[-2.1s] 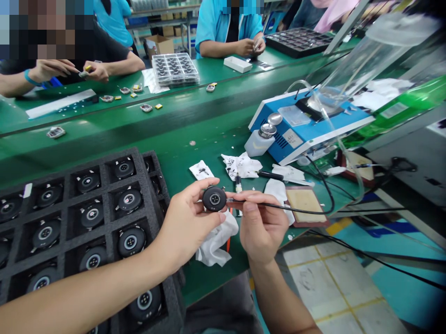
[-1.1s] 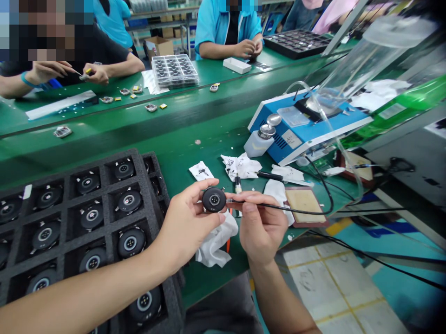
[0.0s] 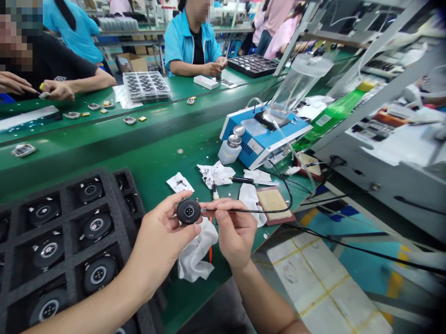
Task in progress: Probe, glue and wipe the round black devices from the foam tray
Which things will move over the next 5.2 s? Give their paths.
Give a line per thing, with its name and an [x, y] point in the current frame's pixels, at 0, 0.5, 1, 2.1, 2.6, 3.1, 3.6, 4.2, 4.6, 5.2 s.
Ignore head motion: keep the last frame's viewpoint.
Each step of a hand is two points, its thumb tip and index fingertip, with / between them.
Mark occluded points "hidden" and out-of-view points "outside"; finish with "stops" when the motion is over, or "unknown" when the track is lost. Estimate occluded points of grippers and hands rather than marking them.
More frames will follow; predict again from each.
round black device: [189, 212] [188, 212] [186, 214] [188, 221] [197, 221] [193, 221] [190, 218] [190, 216] stops
left hand: [210, 221]/[192, 193] [210, 222]/[191, 193] [202, 231]/[190, 197] [201, 238]/[194, 206] [211, 243]/[205, 208] [211, 245]/[202, 204] [207, 238]/[195, 202] [205, 237]/[195, 201] [208, 233]/[199, 201] [209, 232]/[199, 200]
right hand: [219, 210]/[217, 209] [218, 211]/[216, 209] [215, 213]/[213, 211] [216, 214]/[214, 211] [231, 219]/[223, 206] [225, 220]/[223, 210] [220, 213]/[219, 209] [221, 214]/[221, 211] stops

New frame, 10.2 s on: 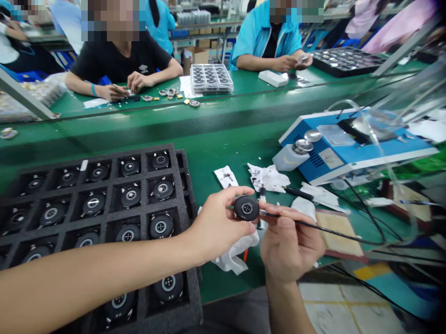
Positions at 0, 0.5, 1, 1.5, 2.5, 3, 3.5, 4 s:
black probe cable: [300, 222] [301, 221] [303, 219] [308, 218] stops

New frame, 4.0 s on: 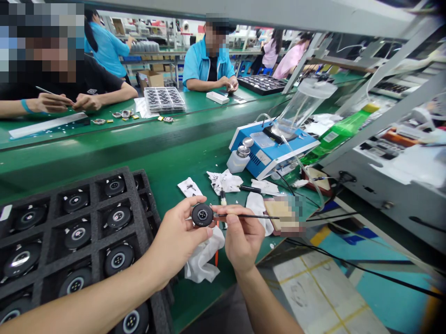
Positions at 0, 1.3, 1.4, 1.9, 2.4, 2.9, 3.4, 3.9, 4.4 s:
black probe cable: [248, 216] [248, 216] [248, 216] [248, 216] [248, 216] [247, 215] [248, 215] [247, 214] [273, 219]
right hand: [230, 215]/[228, 215] [230, 215]/[227, 215] [230, 215]/[227, 215] [230, 215]/[228, 215] [230, 216]/[227, 215] [230, 214]/[228, 214] [231, 216]/[228, 215] [230, 215]/[226, 214] [250, 224]/[246, 221]

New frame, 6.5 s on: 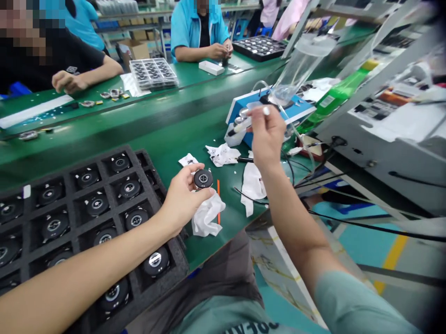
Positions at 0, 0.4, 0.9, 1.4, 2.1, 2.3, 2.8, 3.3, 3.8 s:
glue syringe with black tip: [252, 114] [256, 130] [263, 153] [262, 154] [262, 154] [262, 155] [262, 156] [263, 158] [257, 157]
right hand: [256, 112]/[244, 120] [291, 91]/[258, 117] [276, 117]/[273, 152] [289, 119]/[269, 158] [268, 124]/[270, 158] [269, 126]/[271, 159] [271, 126]/[270, 160] [273, 127]/[271, 162] [257, 127]/[263, 160]

